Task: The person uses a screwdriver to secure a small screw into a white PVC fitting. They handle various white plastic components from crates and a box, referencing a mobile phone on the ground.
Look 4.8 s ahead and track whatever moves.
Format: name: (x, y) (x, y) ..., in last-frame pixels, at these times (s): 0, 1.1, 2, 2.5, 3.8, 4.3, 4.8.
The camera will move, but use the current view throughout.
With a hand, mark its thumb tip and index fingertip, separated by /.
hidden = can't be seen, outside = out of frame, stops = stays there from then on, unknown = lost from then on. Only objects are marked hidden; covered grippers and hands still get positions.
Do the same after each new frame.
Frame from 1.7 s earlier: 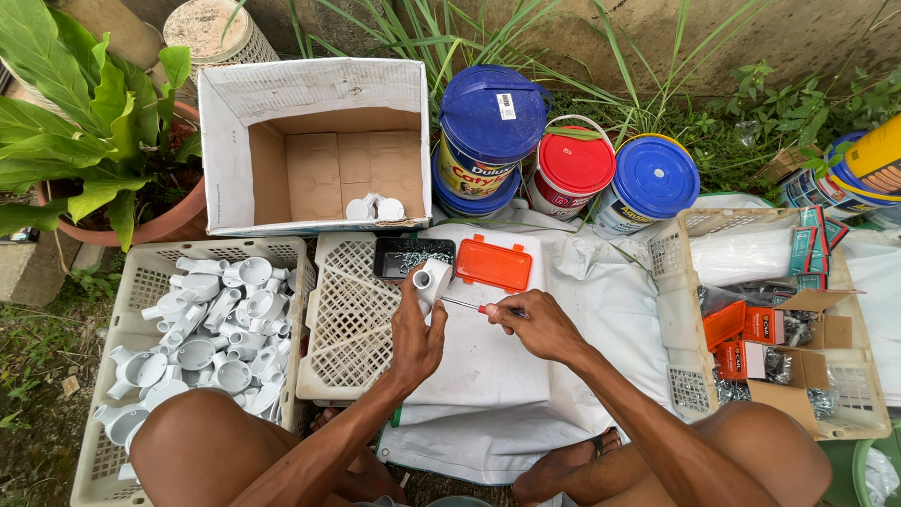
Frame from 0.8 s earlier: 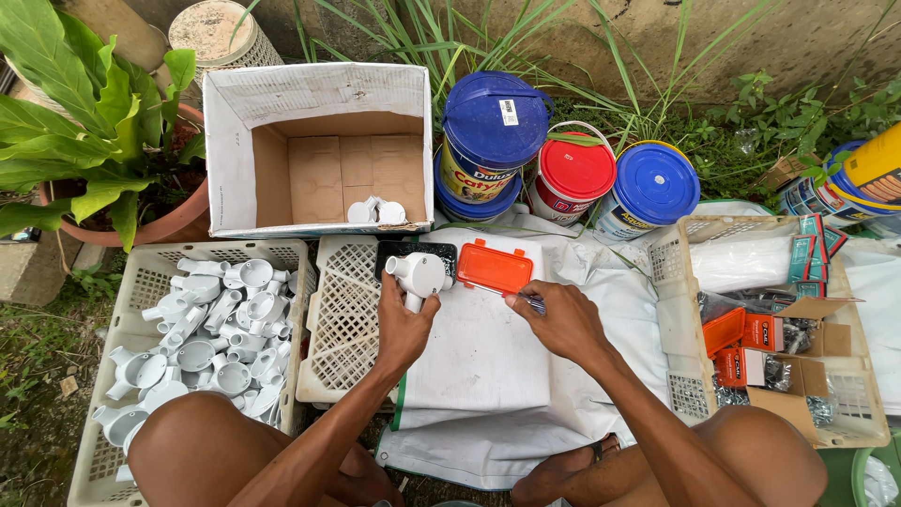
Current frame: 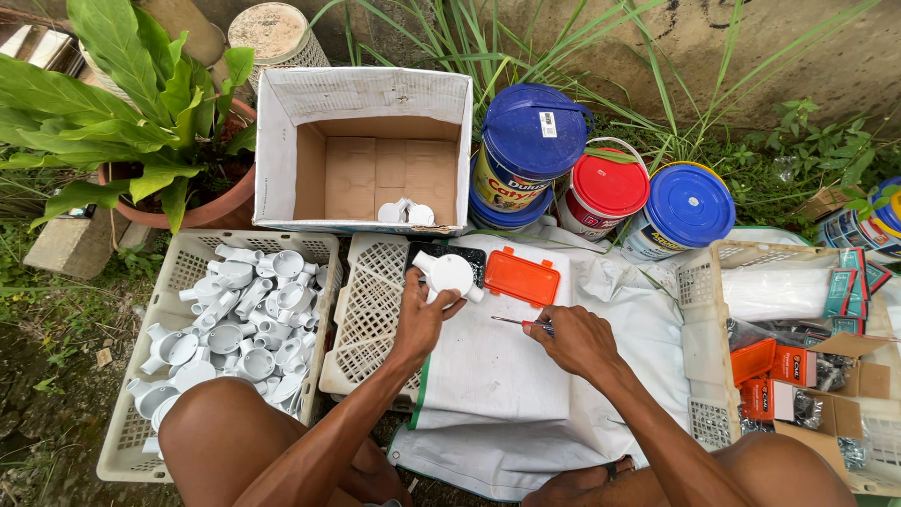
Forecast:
red and blue screwdriver: (529, 324) (477, 343) (485, 349) (481, 345) (465, 346) (472, 344) (489, 347)
white PVC junction fitting with lid: (449, 276) (397, 171) (436, 214) stops
white PVC junction fitting body: hidden hidden hidden hidden hidden (419, 303) (464, 317)
left hand: (457, 292)/(435, 267) (402, 170)/(396, 165) (383, 186)/(389, 181) (300, 255)/(306, 260) (304, 327)/(298, 332) (427, 324)/(417, 327) (461, 335)/(457, 334)
right hand: (535, 327)/(544, 327) (489, 351)/(485, 339) (497, 358)/(492, 343) (491, 358)/(485, 326) (460, 344)/(470, 337) (470, 336)/(472, 316) (511, 351)/(501, 338)

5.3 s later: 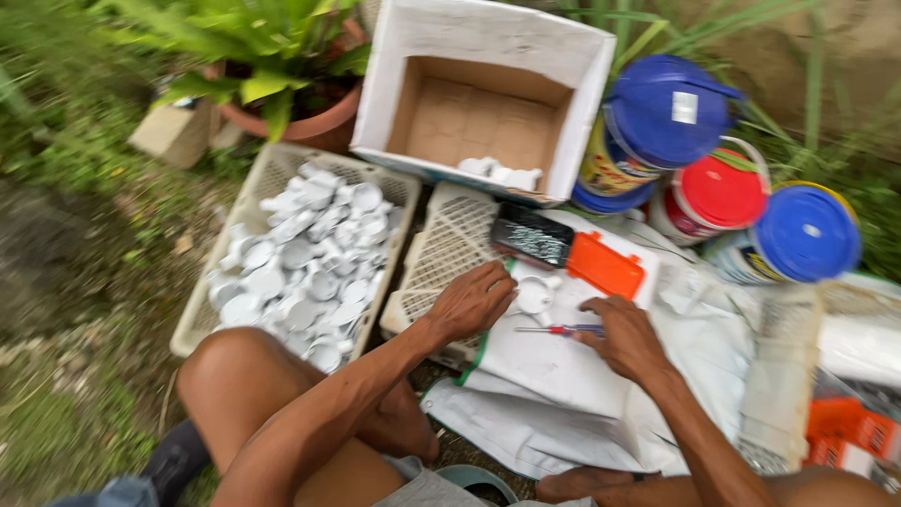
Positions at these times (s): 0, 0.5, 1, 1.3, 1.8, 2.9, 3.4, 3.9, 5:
white PVC junction fitting body: (534, 296) (534, 296) (534, 296) (534, 296) (534, 296) (544, 297) (556, 299) (570, 305) (572, 300)
round white plastic lid: hidden hidden hidden hidden (512, 271) (542, 296) (554, 301) (572, 304) (574, 299)
left hand: (516, 293)/(510, 291) (349, 287)/(356, 287) (362, 306)/(363, 300) (372, 257)/(367, 258) (504, 263)/(512, 252) (535, 283)/(530, 263) (547, 292)/(545, 279) (568, 269)/(589, 292) (558, 269)/(575, 274)
right hand: (578, 337)/(580, 310) (571, 307)/(589, 314) (549, 306)/(567, 313) (566, 307)/(583, 311) (597, 314)/(596, 313) (565, 325)/(575, 301) (570, 327)/(579, 294) (596, 326)/(595, 293) (576, 321)/(590, 291)

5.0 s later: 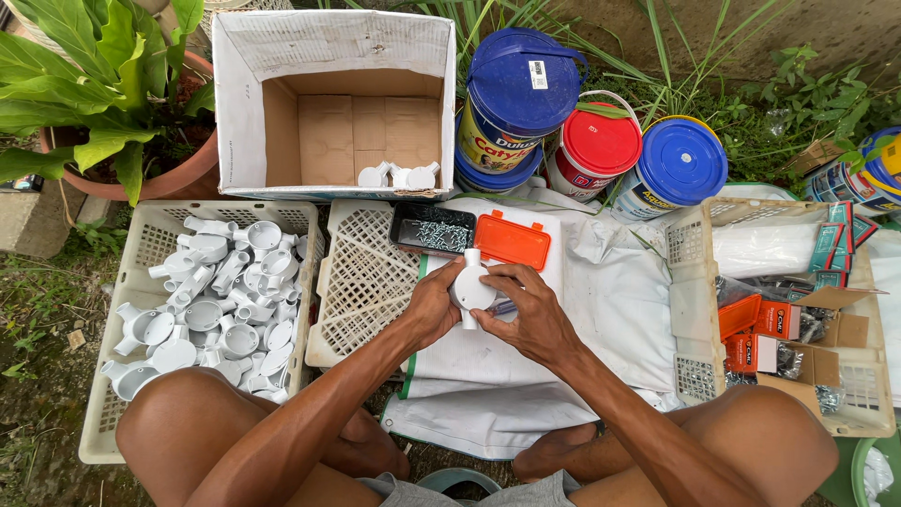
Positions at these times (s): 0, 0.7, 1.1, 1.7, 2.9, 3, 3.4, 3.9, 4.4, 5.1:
white PVC junction fitting body: (474, 289) (474, 287) (474, 286) (475, 281) (462, 298) (458, 300) (445, 296) stops
round white plastic lid: (476, 287) (477, 285) (477, 285) (478, 281) (463, 298) (459, 300) (446, 295) stops
left hand: (457, 262)/(476, 261) (465, 256)/(480, 257) (464, 256)/(478, 257) (465, 258)/(475, 258) (466, 290)/(467, 278) (463, 290)/(464, 278) (446, 286)/(449, 277) (445, 285)/(449, 275) stops
right hand: (476, 311)/(482, 278) (477, 308)/(482, 275) (477, 308)/(482, 274) (478, 306)/(496, 260) (491, 297)/(482, 265) (498, 255)/(493, 245) (448, 239)/(449, 240) stops

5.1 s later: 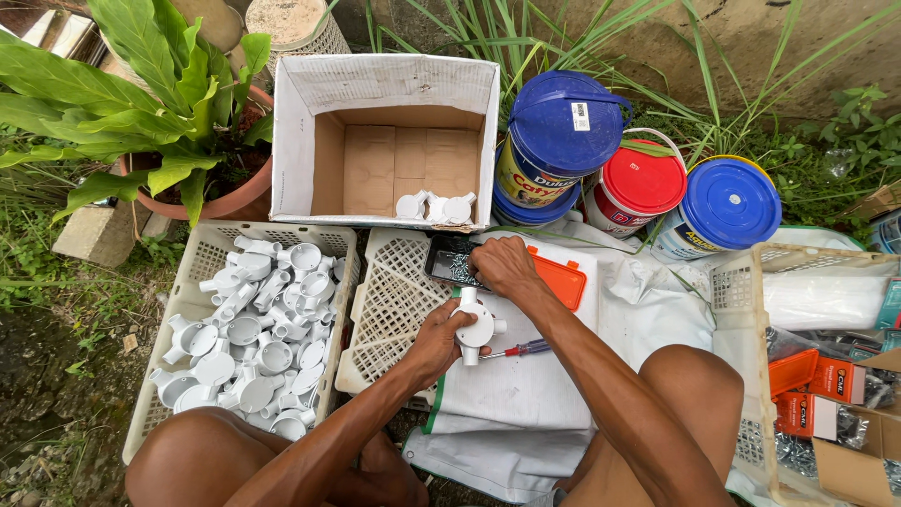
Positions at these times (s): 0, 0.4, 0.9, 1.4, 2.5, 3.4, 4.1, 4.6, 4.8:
red and blue screwdriver: (518, 349) (518, 349) (518, 349) (518, 349) (518, 349) (518, 349) (542, 329) (555, 320) (554, 320)
white PVC junction fitting body: (473, 325) (467, 327) (472, 320) (504, 322) (499, 320) (497, 321) (476, 312) stops
round white plastic lid: (474, 325) (469, 327) (474, 320) (507, 321) (500, 319) (498, 318) (479, 311) stops
small metal screw: hidden hidden (489, 272) (521, 309) (515, 310) (513, 310) (505, 304) stops
left hand: (475, 316)/(479, 306) (469, 318)/(473, 306) (473, 310)/(476, 299) (509, 311)/(511, 299) (507, 309)/(507, 293) (505, 310)/(505, 295) (483, 303)/(481, 287) stops
right hand: (478, 275)/(482, 277) (483, 267)/(484, 271) (494, 277)/(490, 261) (526, 307)/(524, 298) (522, 312)/(517, 307) (516, 308)/(519, 296) (548, 339)/(544, 323) (562, 327)/(553, 308) (562, 326)/(551, 309)

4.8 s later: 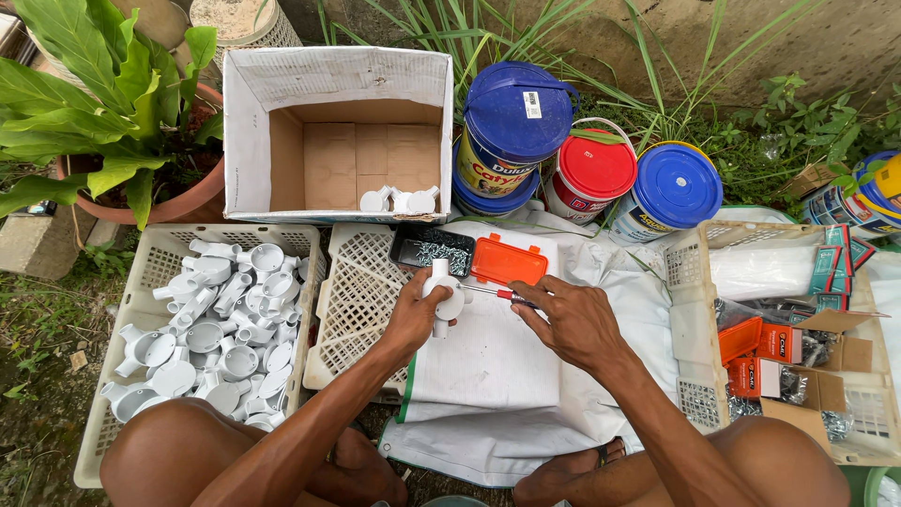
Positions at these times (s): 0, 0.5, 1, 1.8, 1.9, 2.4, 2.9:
white PVC junction fitting body: (443, 299) (442, 289) (441, 285) (440, 284) (437, 283) (439, 284) (432, 280)
right hand: (520, 304)/(509, 288) (514, 306)/(504, 293) (509, 313)/(513, 301) (511, 311)/(513, 288) (513, 300)/(510, 288) (505, 305)/(503, 318) (499, 302)/(506, 290)

